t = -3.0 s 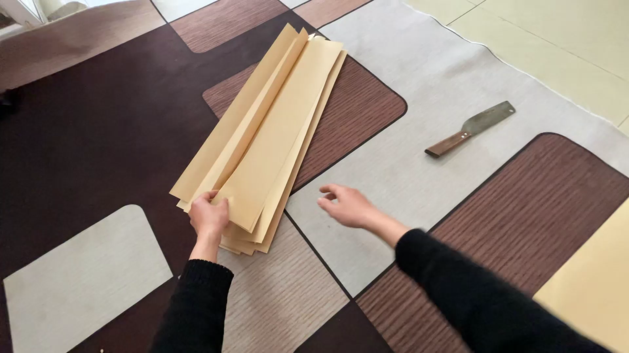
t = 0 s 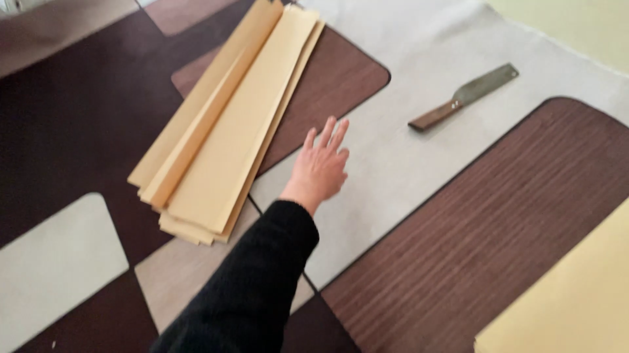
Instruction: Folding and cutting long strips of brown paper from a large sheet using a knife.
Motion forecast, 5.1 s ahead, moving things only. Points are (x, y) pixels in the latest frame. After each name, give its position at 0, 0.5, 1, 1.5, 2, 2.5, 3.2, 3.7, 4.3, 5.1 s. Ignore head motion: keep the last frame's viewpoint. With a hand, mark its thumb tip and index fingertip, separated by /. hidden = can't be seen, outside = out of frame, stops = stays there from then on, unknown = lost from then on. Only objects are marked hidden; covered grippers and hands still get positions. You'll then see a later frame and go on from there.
knife with wooden handle: (464, 97) (464, 97) (464, 97) (464, 97) (464, 97) (464, 97) (464, 97) (464, 97) (421, 124) (308, 184)
large brown paper sheet: (575, 299) (575, 299) (575, 299) (575, 299) outside outside (620, 260) (573, 250) stops
left hand: (344, 179)/(342, 154) (347, 170)/(341, 151) (422, 216)/(429, 198) (501, 271)/(490, 252) (500, 267)/(478, 263) (477, 261)/(458, 264) (416, 205)/(403, 198) (431, 126)/(427, 96) (361, 181)/(361, 152) (356, 265)/(341, 232)

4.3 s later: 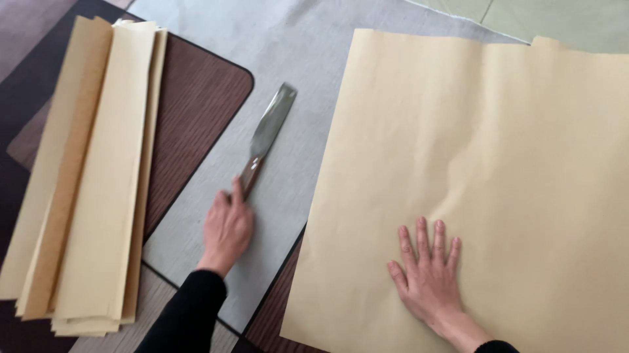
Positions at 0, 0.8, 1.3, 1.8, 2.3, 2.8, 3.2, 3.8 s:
knife with wooden handle: (260, 147) (179, 238) stops
large brown paper sheet: (472, 196) (472, 196) (434, 204) (442, 214) (439, 231) (438, 244) (441, 256) (439, 258)
left hand: (245, 208)/(234, 179) (266, 301)/(241, 273) (248, 315)/(236, 283) outside/(261, 300) (274, 352)/(270, 314) (273, 352)/(283, 312) outside/(279, 325) outside/(279, 325)
right hand: (390, 265)/(404, 227) (364, 275)/(363, 236) (317, 299)/(325, 259) (306, 268)/(321, 267) (306, 283)/(316, 285) (311, 299)/(326, 301) (319, 302)/(333, 305) (319, 300)/(334, 304)

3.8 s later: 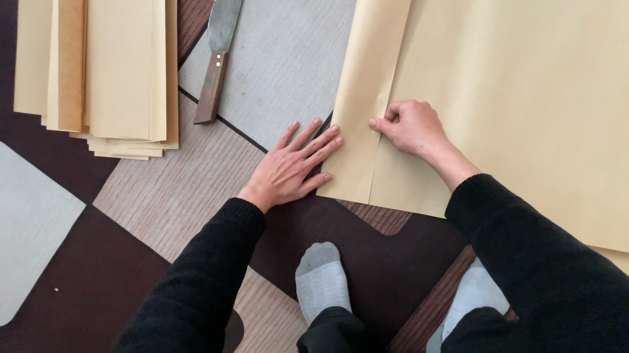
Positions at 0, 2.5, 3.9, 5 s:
large brown paper sheet: (491, 103) (481, 5) (503, 64) (504, 80)
left hand: (331, 178)/(341, 139) (307, 146)/(318, 124) (324, 178)/(332, 144) (323, 184)/(333, 153)

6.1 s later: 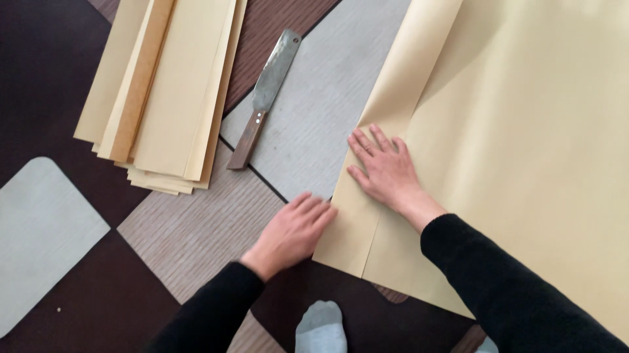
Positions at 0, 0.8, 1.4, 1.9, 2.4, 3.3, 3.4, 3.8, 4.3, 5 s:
large brown paper sheet: (501, 162) (473, 118) (489, 62) (470, 43) (468, 38) (467, 30) (466, 31) (465, 28) (467, 22) (452, 30)
left hand: (321, 223)/(336, 208) (338, 186)/(349, 158) (357, 137)/(364, 108) (353, 142)/(357, 114) (352, 138)/(356, 110) stops
right hand: (351, 167)/(350, 138) (368, 109)/(358, 90) (363, 107)/(355, 86) (369, 88)/(362, 67) (358, 65)/(367, 42) (375, 21)/(378, 2) (376, 13)/outside (361, 29)/(377, 6) (367, 10)/outside outside

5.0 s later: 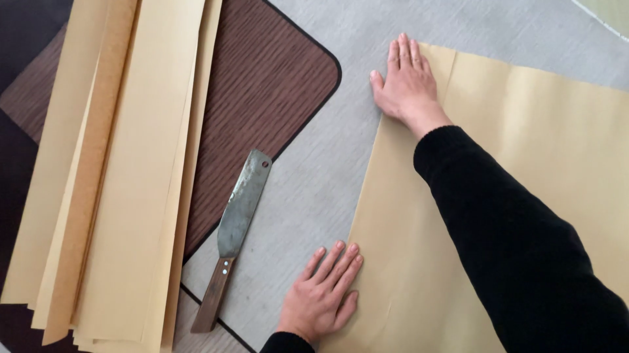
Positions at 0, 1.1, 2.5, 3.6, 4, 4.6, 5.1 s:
knife with wooden handle: (232, 240) (232, 240) (232, 240) outside outside outside outside
large brown paper sheet: (501, 216) outside outside stops
left hand: (355, 294)/(360, 254) (363, 295)/(371, 261) (262, 299)/(247, 274) outside outside outside outside
right hand: (377, 73)/(397, 42) (376, 313)/(389, 276) (378, 322)/(388, 280) (375, 323)/(380, 282) (368, 329)/(375, 279) (355, 336)/(373, 278) (356, 337)/(373, 279)

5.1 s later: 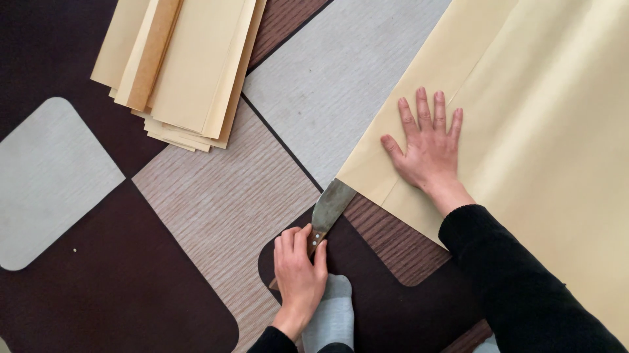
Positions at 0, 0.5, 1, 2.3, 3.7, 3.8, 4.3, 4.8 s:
knife with wooden handle: (326, 214) (324, 218) (318, 223) (321, 213) (331, 177) (331, 175) (339, 158) (345, 145)
left hand: (324, 244)/(311, 227) (321, 247)/(309, 230) (317, 250)/(304, 232) (316, 240)/(305, 223) (325, 204)/(316, 187) (326, 201)/(317, 184) (331, 184)/(322, 165) (362, 179)/(369, 158)
right hand: (383, 138)/(405, 98) (383, 139)/(405, 100) (384, 139)/(406, 100) (380, 155)/(406, 111) (378, 159)/(405, 118) stops

